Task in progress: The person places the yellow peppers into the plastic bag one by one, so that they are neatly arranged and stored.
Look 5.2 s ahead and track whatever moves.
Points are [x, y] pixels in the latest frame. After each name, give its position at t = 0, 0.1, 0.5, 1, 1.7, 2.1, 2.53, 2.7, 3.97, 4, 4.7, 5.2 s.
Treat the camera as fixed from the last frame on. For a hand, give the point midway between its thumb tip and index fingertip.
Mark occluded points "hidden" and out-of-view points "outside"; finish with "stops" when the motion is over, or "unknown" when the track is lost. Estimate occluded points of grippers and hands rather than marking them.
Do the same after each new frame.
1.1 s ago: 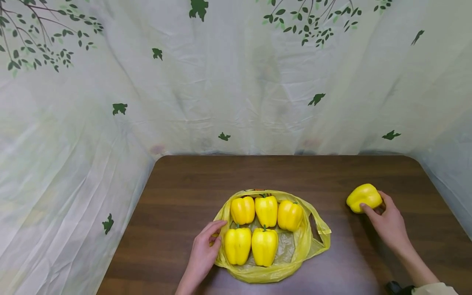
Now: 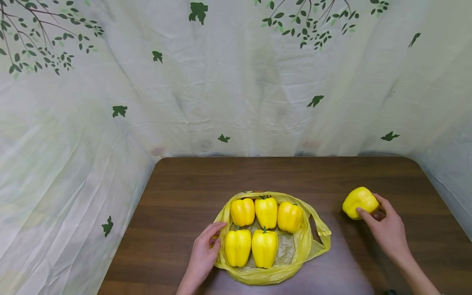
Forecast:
yellow bell pepper: [360, 202] [359, 202] [356, 202] [351, 203] [341, 204] [335, 206] [326, 212] [323, 214] [308, 238] [307, 239] [300, 247] [295, 249]
right hand: [359, 201] [358, 201] [354, 200] [350, 200] [338, 203] [330, 206] [321, 211] [318, 213] [302, 233] [302, 233] [294, 241] [289, 244]

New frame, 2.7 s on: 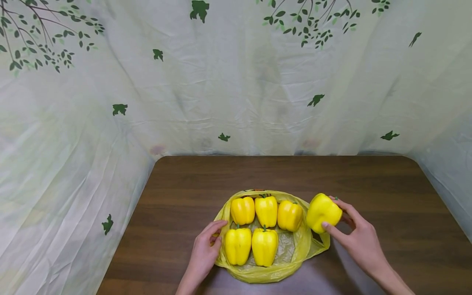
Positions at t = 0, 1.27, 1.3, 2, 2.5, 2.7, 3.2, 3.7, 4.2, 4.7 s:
yellow bell pepper: [323, 213] [308, 237] [307, 238] [300, 245] [295, 247] [294, 247] [291, 245] [288, 242] stops
right hand: [318, 211] [302, 232] [302, 232] [294, 239] [289, 242] [288, 243] [286, 240] [282, 236] stops

